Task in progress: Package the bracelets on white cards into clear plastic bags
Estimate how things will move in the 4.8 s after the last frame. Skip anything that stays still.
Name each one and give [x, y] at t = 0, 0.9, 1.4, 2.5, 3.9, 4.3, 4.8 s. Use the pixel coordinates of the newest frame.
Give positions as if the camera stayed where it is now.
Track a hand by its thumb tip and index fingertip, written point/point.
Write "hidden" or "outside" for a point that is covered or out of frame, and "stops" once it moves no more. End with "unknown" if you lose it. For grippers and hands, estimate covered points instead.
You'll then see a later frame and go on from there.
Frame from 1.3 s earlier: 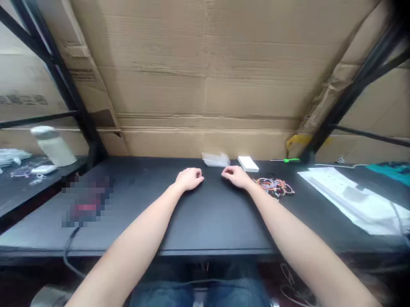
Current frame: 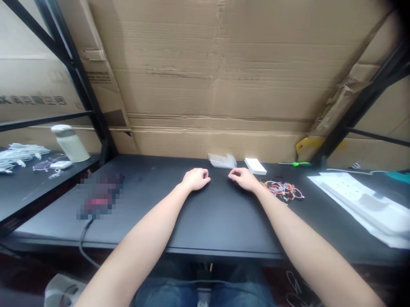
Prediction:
white card: hidden hidden hidden hidden hidden [251, 161] [252, 150]
left hand: [209, 179]/[206, 180] [210, 179]/[206, 180] [210, 179]/[206, 181] [210, 179]/[206, 181] [217, 161]/[216, 162] [216, 153]/[217, 154] [217, 183]/[215, 183]
right hand: [230, 176]/[231, 179] [230, 176]/[231, 180] [230, 176]/[231, 179] [230, 176]/[230, 179] [250, 167]/[260, 162] [249, 165]/[259, 162] [249, 157]/[260, 148]

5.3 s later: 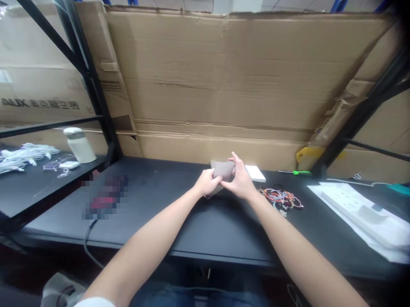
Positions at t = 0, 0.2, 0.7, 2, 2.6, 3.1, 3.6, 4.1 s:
white card: [224, 171] [224, 172] [227, 178] [233, 176] [231, 186] [231, 187] [224, 187] [222, 183]
left hand: [220, 178]/[224, 177] [217, 183]/[218, 186] [218, 179]/[217, 184] [218, 194]/[224, 188] [218, 195]/[222, 186] [217, 195]/[221, 185] [219, 199]/[220, 177] [222, 197]/[223, 173]
right hand: [220, 182]/[231, 155] [224, 179]/[228, 159] [234, 171]/[232, 175] [243, 170]/[243, 172] [241, 182]/[244, 185] [242, 184]/[245, 186] [232, 184]/[239, 187] [229, 181]/[233, 185]

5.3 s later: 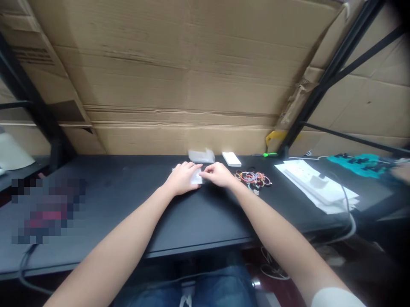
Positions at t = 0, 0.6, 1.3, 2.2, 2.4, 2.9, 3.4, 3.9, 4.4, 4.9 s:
clear plastic bag: [195, 177] [198, 176] [198, 176] [199, 175] [186, 158] [192, 164] [194, 164] [201, 177] [202, 181] [200, 182]
white card: [194, 177] [195, 176] [195, 177] [198, 175] [185, 158] [191, 165] [194, 165] [201, 178] [202, 182] [200, 183]
bracelet with dark charm: hidden [247, 176] [227, 173] [201, 174] [184, 160] [192, 165] [197, 172] [203, 180] [204, 183] [201, 185]
left hand: [200, 184]/[203, 166] [200, 185]/[203, 166] [201, 186]/[204, 166] [205, 182]/[204, 161] [197, 166]/[186, 147] [200, 170]/[193, 150] [203, 171]/[196, 151] [199, 164]/[201, 163] [194, 166]/[199, 165] [198, 168]/[199, 163]
right hand: [203, 173]/[205, 178] [248, 180]/[247, 176] [228, 169]/[228, 166] [205, 169]/[206, 163] [217, 157]/[217, 152] [198, 174]/[197, 165] [201, 167]/[200, 165] [206, 166]/[206, 155] [209, 165]/[204, 165] [205, 169]/[204, 168]

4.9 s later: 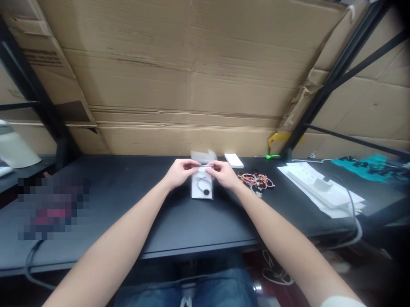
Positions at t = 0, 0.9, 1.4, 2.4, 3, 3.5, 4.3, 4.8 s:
clear plastic bag: [202, 183] [184, 176] [171, 161] [159, 161] stops
white card: [202, 184] [183, 176] [171, 161] [159, 161] stops
bracelet with dark charm: [203, 186] hidden hidden [161, 162] stops
clear plastic bag: hidden hidden hidden hidden [201, 149] [190, 184] [197, 184] [200, 185]
white card: hidden hidden [231, 158] [233, 154] [230, 151] [205, 153] [219, 175] [217, 179]
left hand: [200, 169]/[201, 165] [186, 169]/[184, 161] [171, 169]/[171, 163] [198, 162]/[201, 154] [196, 151]/[196, 152] [200, 161]/[204, 160] [198, 186]/[202, 172] [199, 185]/[205, 183]
right hand: [207, 170]/[206, 169] [210, 172]/[211, 170] [230, 167]/[234, 161] [237, 161]/[238, 159] [234, 159]/[236, 154] [204, 174]/[214, 145] [222, 169]/[228, 172] [220, 174]/[229, 178]

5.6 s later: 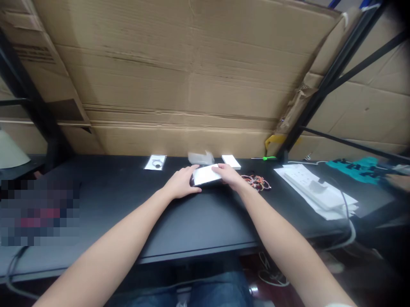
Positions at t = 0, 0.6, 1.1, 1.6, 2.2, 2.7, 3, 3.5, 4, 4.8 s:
clear plastic bag: [195, 178] [198, 176] [197, 179] [196, 179] [195, 177] [197, 177] [197, 178] [198, 179] [200, 181] [194, 169]
white card: [206, 175] [201, 175] [197, 179] [195, 179] [194, 177] [194, 177] [195, 178] [196, 179] [198, 181] [193, 172]
pastel cord bracelet: hidden hidden hidden hidden hidden hidden [244, 179] [235, 172] [210, 178] [194, 171]
left hand: [201, 191]/[199, 165] [200, 187]/[200, 165] [203, 188]/[205, 166] [201, 187]/[204, 166] [201, 184]/[203, 164] [202, 185]/[202, 164] [201, 186]/[202, 165] [202, 188]/[204, 165] [206, 188]/[207, 167] [203, 175]/[194, 154]
right hand: [213, 169]/[210, 172] [211, 169]/[212, 171] [206, 174]/[205, 178] [202, 179]/[205, 181] [206, 174]/[204, 178] [243, 180]/[242, 180] [244, 180]/[242, 179] [232, 166]/[231, 169] [207, 173]/[206, 173] [200, 175]/[205, 161]

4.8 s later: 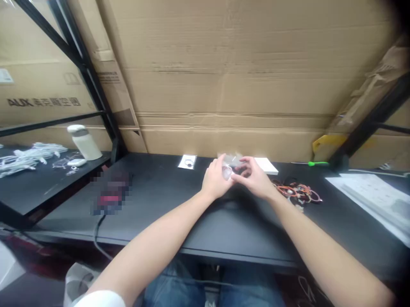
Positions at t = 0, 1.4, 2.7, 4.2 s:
clear plastic bag: [227, 170] [233, 187] [237, 185] [235, 185]
white card: [226, 172] [232, 189] [237, 186] [235, 185]
pastel cord bracelet: [227, 172] [234, 180] [241, 186] [238, 186]
left hand: [236, 177]/[227, 154] [231, 165]/[233, 164] [232, 168]/[234, 167] [232, 176]/[235, 178]
right hand: [234, 176]/[239, 162] [234, 179]/[233, 170] [242, 170]/[237, 167] [244, 178]/[243, 182]

